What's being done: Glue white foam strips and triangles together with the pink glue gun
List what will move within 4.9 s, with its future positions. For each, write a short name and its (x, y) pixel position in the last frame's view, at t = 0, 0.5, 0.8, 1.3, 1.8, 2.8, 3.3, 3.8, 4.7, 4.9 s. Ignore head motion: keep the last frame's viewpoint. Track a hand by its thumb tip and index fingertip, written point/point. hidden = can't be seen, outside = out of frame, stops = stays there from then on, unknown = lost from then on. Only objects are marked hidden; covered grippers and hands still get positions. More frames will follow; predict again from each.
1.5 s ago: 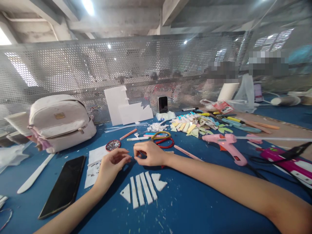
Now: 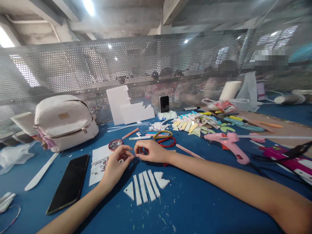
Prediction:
left hand: (132, 155)/(131, 150) (137, 165)/(139, 163) (130, 154)/(130, 151) (132, 154)/(130, 152) (131, 155)/(132, 153) (123, 165)/(121, 166) (123, 165)/(118, 166) (123, 162)/(119, 164) (130, 161)/(127, 154) (130, 161)/(127, 153)
right hand: (134, 156)/(136, 154) (142, 133)/(142, 130) (137, 143)/(136, 143) (134, 153)/(136, 151) (134, 153)/(137, 152) (135, 151)/(137, 151) (135, 152)/(137, 151) (135, 152)/(137, 151) (137, 157)/(138, 158) (136, 158)/(138, 159)

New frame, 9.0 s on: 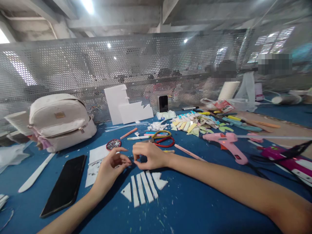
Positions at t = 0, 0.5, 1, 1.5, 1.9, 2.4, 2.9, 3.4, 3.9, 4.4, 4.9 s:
thin needle with thread: (133, 162) (133, 162) (133, 162) (133, 162) (133, 162) (133, 163) (132, 162) (132, 162) (132, 163) (133, 150) (133, 152)
right hand: (137, 161)/(139, 163) (137, 161)/(139, 162) (136, 161)/(139, 162) (137, 161)/(139, 163) (137, 161)/(139, 163) (137, 162)/(139, 164) (136, 161)/(138, 163) (135, 161)/(138, 163) (134, 162)/(135, 164) (132, 150)/(134, 149) (137, 139)/(136, 137)

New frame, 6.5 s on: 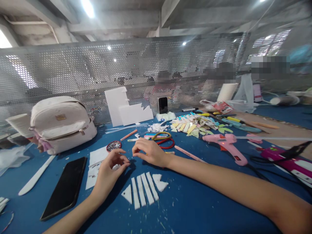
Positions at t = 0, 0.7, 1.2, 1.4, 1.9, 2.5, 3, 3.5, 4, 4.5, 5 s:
left hand: (127, 162)/(124, 154) (127, 163)/(125, 154) (127, 162)/(124, 154) (126, 162)/(123, 153) (126, 163)/(123, 153) (127, 162)/(123, 153) (127, 163)/(124, 153) (126, 161)/(123, 153) (126, 151)/(130, 140) (134, 143)/(141, 129) (135, 143)/(141, 129)
right hand: (133, 155)/(136, 157) (133, 154)/(135, 157) (134, 155)/(136, 157) (134, 155)/(135, 157) (133, 156)/(135, 158) (131, 161)/(134, 159) (131, 162)/(133, 160) (131, 160)/(133, 160) (135, 146)/(134, 149) (136, 142)/(136, 142) (136, 142)/(136, 143)

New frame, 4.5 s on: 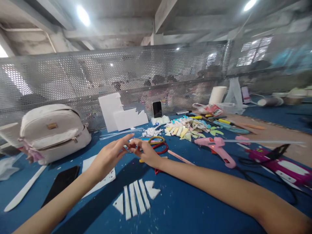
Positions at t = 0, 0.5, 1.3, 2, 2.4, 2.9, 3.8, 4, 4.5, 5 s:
left hand: (125, 150)/(132, 136) (126, 150)/(132, 136) (103, 169)/(106, 169) (110, 169)/(112, 170) (109, 169)/(112, 172) (105, 167)/(106, 169) (121, 167)/(121, 169) (120, 168)/(121, 168) (120, 168)/(120, 165) (120, 167)/(120, 165)
right hand: (128, 149)/(128, 148) (128, 149)/(128, 149) (126, 151)/(127, 151) (127, 152)/(126, 155) (126, 154)/(125, 157) (126, 156)/(126, 159) (126, 159)/(126, 161) (127, 160)/(126, 161) (128, 163)/(129, 162) (129, 163)/(129, 163)

